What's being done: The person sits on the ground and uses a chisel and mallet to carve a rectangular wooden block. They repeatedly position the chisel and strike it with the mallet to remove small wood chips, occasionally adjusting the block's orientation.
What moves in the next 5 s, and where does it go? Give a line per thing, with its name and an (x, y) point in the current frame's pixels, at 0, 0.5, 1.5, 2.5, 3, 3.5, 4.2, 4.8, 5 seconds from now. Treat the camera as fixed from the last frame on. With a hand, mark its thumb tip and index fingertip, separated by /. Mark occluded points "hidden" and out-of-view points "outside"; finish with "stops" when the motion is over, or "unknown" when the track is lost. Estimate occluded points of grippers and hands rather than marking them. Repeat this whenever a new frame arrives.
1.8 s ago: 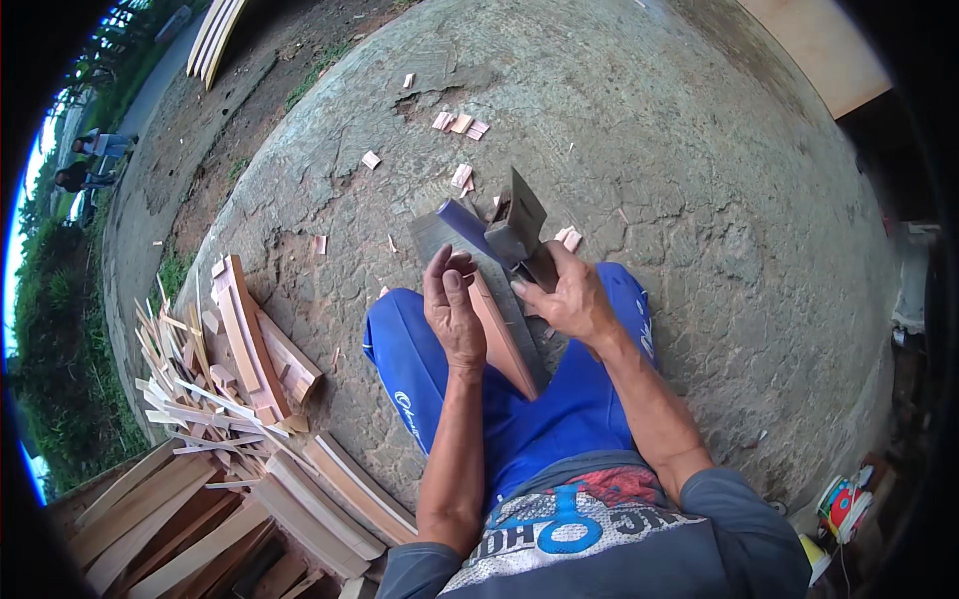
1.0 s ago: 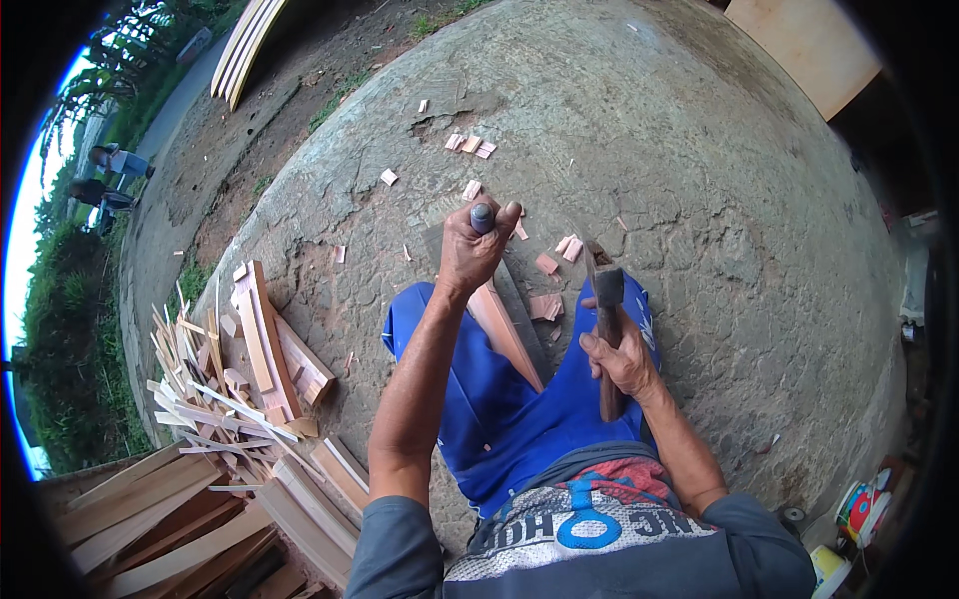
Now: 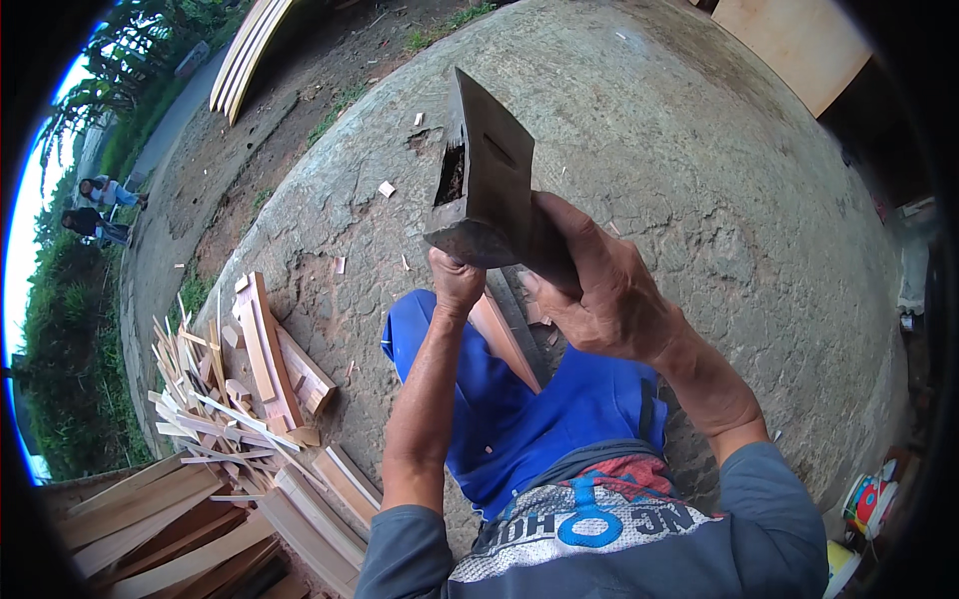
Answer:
metal hatchet with wooden handle: (509, 210) (440, 185) (470, 258) (563, 252) (564, 253) (505, 200) (465, 219) (516, 224) (524, 227)
blue-handled chisel: (460, 250) (452, 264) hidden (470, 224) (469, 226) hidden hidden hidden (456, 239)
left hand: (483, 239)/(485, 234) (479, 247)/(474, 243) (493, 254)/(492, 254) (494, 207)/(484, 237) (497, 210)/(480, 238) (491, 221)/(492, 216) (484, 234)/(481, 231) (482, 224)/(484, 227) (479, 228)/(482, 234)
right hand: (530, 284)/(533, 199) (500, 257)/(478, 165) (525, 274)/(505, 246) (562, 285)/(562, 241) (564, 288)/(564, 245) (542, 254)/(540, 208) (520, 246)/(509, 212) (537, 268)/(539, 230) (553, 270)/(547, 232)

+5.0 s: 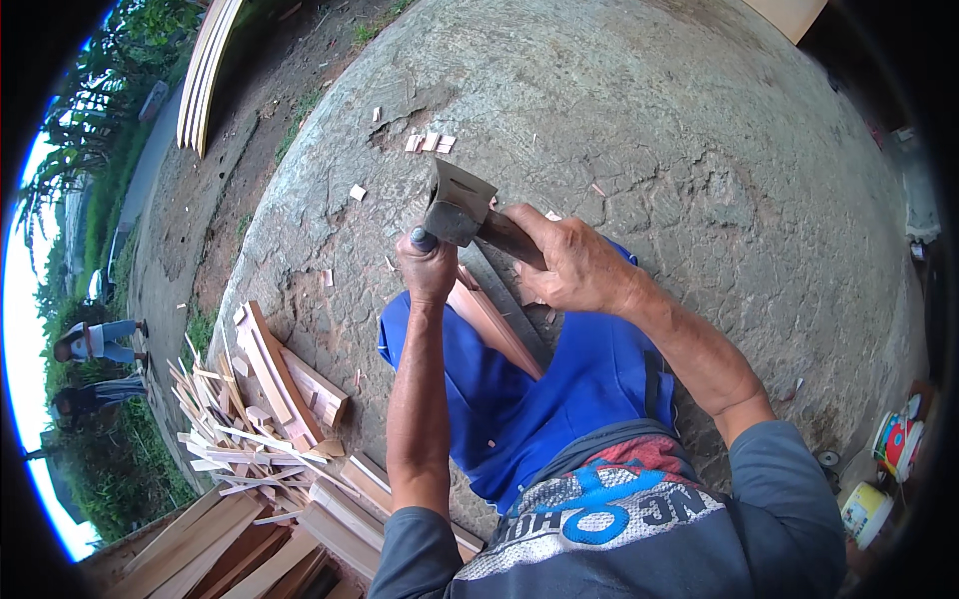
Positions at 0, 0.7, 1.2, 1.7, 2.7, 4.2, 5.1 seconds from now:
metal hatchet with wooden handle: (482, 223) (440, 255) (404, 258) (471, 210) (429, 248) (524, 223) (594, 260)
blue-handled chisel: (424, 241) hidden hidden (413, 231) hidden (405, 234) (578, 271)
left hand: (445, 225)/(450, 230) (462, 244)/(455, 242) (475, 249)/(464, 247) (449, 207)/(452, 216) (444, 237)/(439, 230) (353, 210)/(378, 231) (487, 261)/(467, 260)
right hand: (523, 263)/(509, 223) (500, 272)/(474, 243) (486, 265)/(452, 234) (509, 251)/(499, 209) (490, 262)/(466, 234) (525, 263)/(525, 221) (609, 295)/(615, 268)

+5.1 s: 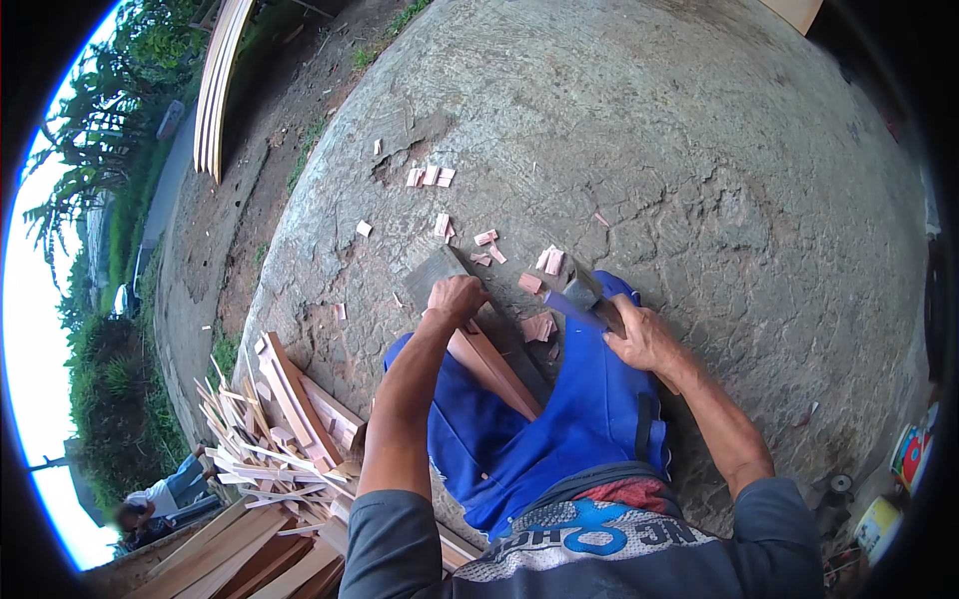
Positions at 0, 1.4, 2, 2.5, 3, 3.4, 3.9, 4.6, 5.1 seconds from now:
metal hatchet with wooden handle: (593, 299) (602, 320) (600, 319) (606, 317) (606, 317) (551, 294) (482, 320) (496, 329) (371, 328)
blue-handled chisel: (577, 311) (589, 338) (591, 338) (593, 333) (592, 334) (524, 308) (355, 344) (395, 308) (414, 317)
pinkish rectangular wooden block: (489, 364) (480, 359) (474, 373) (505, 352) (486, 366) (481, 349) (482, 357) stops
left hand: (491, 296)/(471, 294) (517, 366)/(447, 351) (487, 371)/(434, 371) (523, 358)/(478, 352) (502, 364)/(455, 365) (492, 342)/(444, 332) (364, 315)/(360, 321) (406, 282)/(419, 301) (426, 296)/(426, 291)
right hand: (608, 336)/(615, 307) (621, 350)/(623, 325) (622, 350)/(624, 325) (623, 344)/(625, 320) (623, 346)/(622, 320) (557, 327)/(555, 293) (476, 361)/(472, 324) (497, 371)/(490, 329) (422, 364)/(376, 321)

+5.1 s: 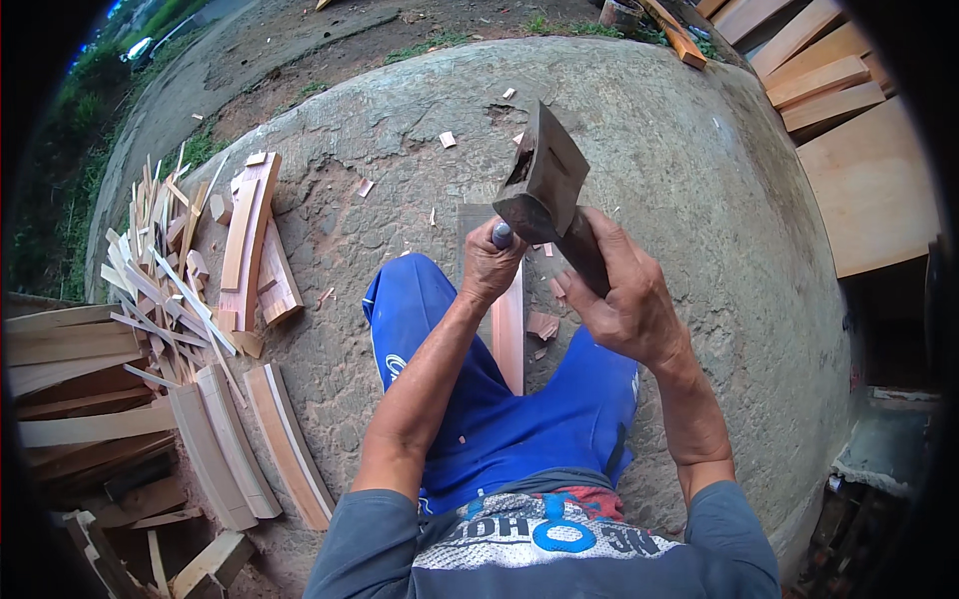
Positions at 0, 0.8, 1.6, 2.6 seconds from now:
metal hatchet with wooden handle: (557, 210) (518, 230) (520, 249) (601, 303)
blue-handled chisel: (502, 237) hidden (479, 242) hidden
left hand: (534, 228)/(531, 224) (535, 236)/(530, 226) (500, 225)/(493, 226) (494, 284)/(486, 273)
right hand: (565, 274)/(582, 208) (558, 266)/(545, 222) (552, 279)/(548, 244) (599, 339)/(609, 323)

